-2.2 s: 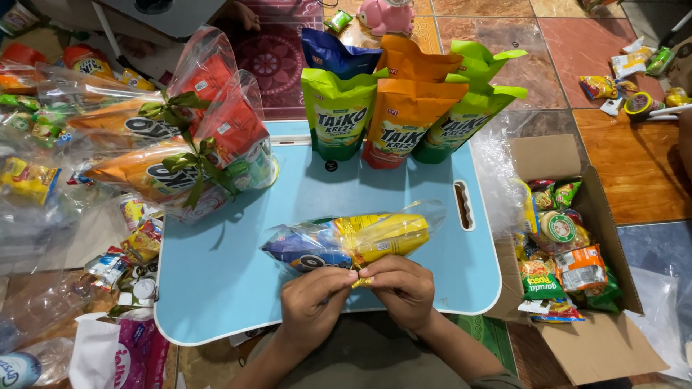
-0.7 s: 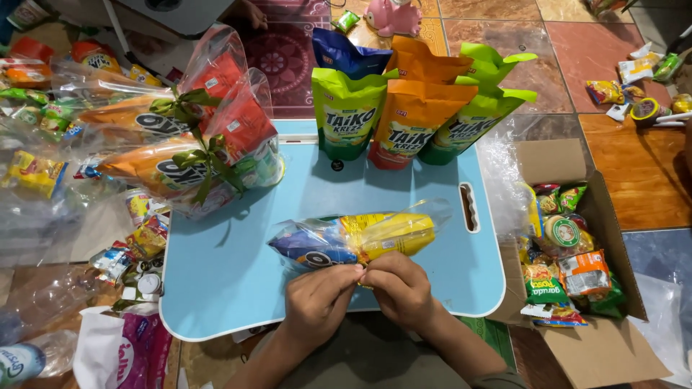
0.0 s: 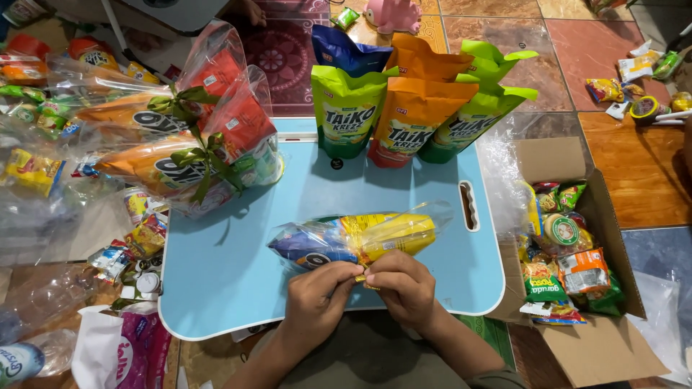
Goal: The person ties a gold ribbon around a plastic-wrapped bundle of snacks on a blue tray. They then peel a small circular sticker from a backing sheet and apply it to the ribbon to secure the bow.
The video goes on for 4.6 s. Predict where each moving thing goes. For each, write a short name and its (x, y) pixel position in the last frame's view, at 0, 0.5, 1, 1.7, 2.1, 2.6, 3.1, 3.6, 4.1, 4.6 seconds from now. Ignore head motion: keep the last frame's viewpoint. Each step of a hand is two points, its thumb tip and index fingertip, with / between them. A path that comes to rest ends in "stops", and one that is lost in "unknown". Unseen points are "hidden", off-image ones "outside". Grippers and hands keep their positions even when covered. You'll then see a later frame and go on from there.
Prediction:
right hand: (369, 281)/(368, 279) (363, 287)/(357, 287) (362, 285)/(354, 283) (360, 286)/(351, 284) (363, 277)/(371, 272) (358, 279)/(355, 274) (368, 281)/(351, 273) (365, 285)/(356, 269) (363, 279)/(358, 279) (349, 289)/(346, 298)

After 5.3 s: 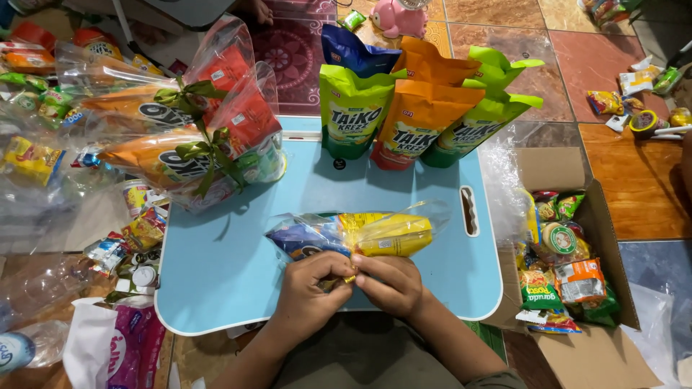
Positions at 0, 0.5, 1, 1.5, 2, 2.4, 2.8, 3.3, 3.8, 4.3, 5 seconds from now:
plastic-wrapped blue and yellow snack bundle: (350, 237) (351, 236) (347, 234) (345, 235) (345, 232) stops
gold ribbon: (353, 270) (353, 255) (354, 258) (349, 256) (348, 250) (344, 258) (341, 255) (346, 258) stops
left hand: (349, 286)/(349, 277) (347, 279)/(352, 276) (344, 259)/(349, 254) (347, 257)/(347, 264) (346, 261)/(350, 268) (341, 258)/(336, 253) (342, 261)/(333, 254) (337, 256)/(335, 268) (311, 237)/(324, 247) (333, 255)/(332, 252) (334, 233)/(337, 254)
right hand: (353, 278)/(361, 277) (358, 265)/(359, 259) (356, 267)/(361, 258) (361, 276)/(353, 260) (357, 269)/(350, 257) (355, 253)/(346, 250) (353, 249)/(347, 248) (362, 250)/(356, 254) (373, 253)/(369, 255) (371, 269)/(370, 250) (363, 276)/(353, 269)

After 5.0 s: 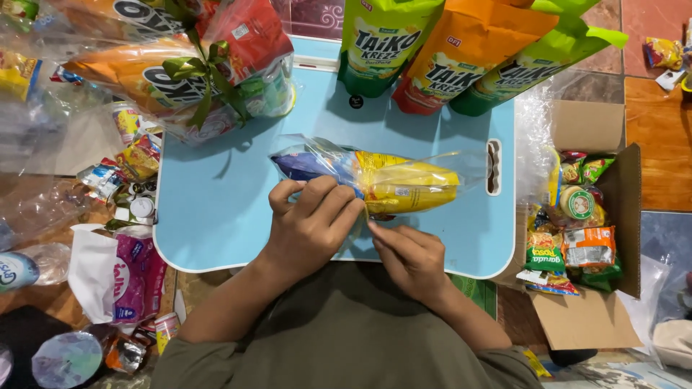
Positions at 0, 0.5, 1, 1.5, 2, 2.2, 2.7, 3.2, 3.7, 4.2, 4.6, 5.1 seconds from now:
gold ribbon: (367, 213) (372, 212) (369, 209) (363, 203) (359, 206) (358, 207) (357, 206) (353, 207) (350, 208) (349, 206) (349, 208) (364, 200)
left hand: (353, 187)/(353, 210) (361, 201)/(358, 213) (359, 208)/(350, 218) (388, 226)/(352, 220) (369, 240)/(345, 224) (374, 225)/(346, 221) (355, 222)/(353, 220) (353, 211)/(351, 238) (346, 208)/(348, 231) (351, 213)/(337, 227) (353, 215)/(345, 218) (344, 221)/(330, 208)
right hand: (378, 235)/(368, 227) (342, 251)/(341, 251) (383, 208)/(374, 210) (367, 193)/(372, 200) (372, 185)/(369, 201) (368, 187)/(373, 205) (375, 185)/(374, 203) (368, 187)/(371, 203) (365, 189)/(367, 207) (355, 189)/(364, 201) (366, 188)/(361, 204) (398, 239)/(400, 224)

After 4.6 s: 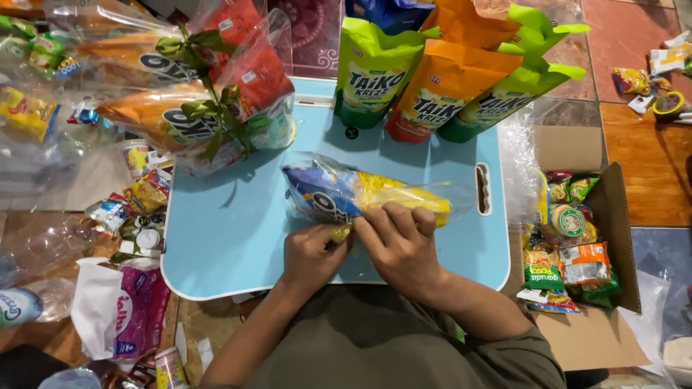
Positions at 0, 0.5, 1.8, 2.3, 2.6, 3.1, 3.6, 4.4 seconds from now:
plastic-wrapped blue and yellow snack bundle: (365, 194) (365, 194) (366, 196) (375, 210) stops
gold ribbon: (347, 228) (361, 220) (358, 223) (377, 233) (376, 234) (381, 233) (379, 231) (383, 226)
left hand: (351, 235)/(344, 238) (343, 240)/(330, 229) (321, 217)/(276, 134) (352, 250)/(312, 177) (353, 246)/(311, 176) (353, 252)/(340, 205) (340, 245)/(366, 211) (326, 261)/(351, 192)
right hand: (363, 207)/(358, 222) (394, 255)/(395, 241) (365, 218)/(352, 223) (385, 226)/(380, 228) (384, 223)/(385, 235) (380, 220)/(385, 230) (385, 212)/(387, 231) (458, 182)/(518, 103)

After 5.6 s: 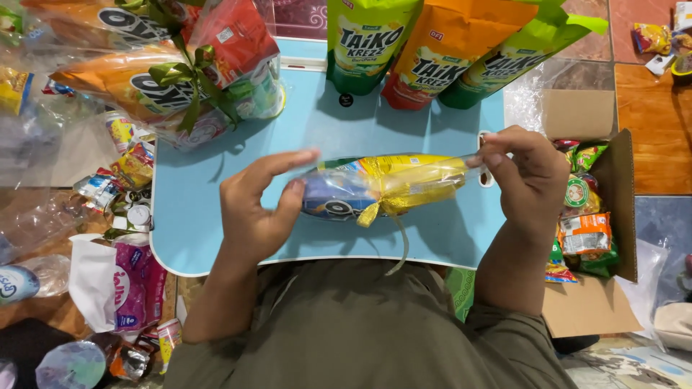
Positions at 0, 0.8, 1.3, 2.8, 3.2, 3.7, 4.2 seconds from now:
gold ribbon: (382, 202) (401, 252) (408, 250) (410, 241) (413, 241) (393, 225) (368, 206)
left hand: (302, 175)/(312, 159) (420, 162)/(413, 174) (415, 173)/(418, 172) (417, 173)/(417, 176) (421, 178)/(430, 157) (423, 185)/(433, 165) (322, 167)/(319, 154)
right hand: (486, 151)/(483, 137) (474, 160)/(444, 177) (467, 155)/(466, 165) (498, 159)/(491, 161) (494, 154)/(499, 157) (479, 161)/(462, 153) (361, 184)/(374, 189)

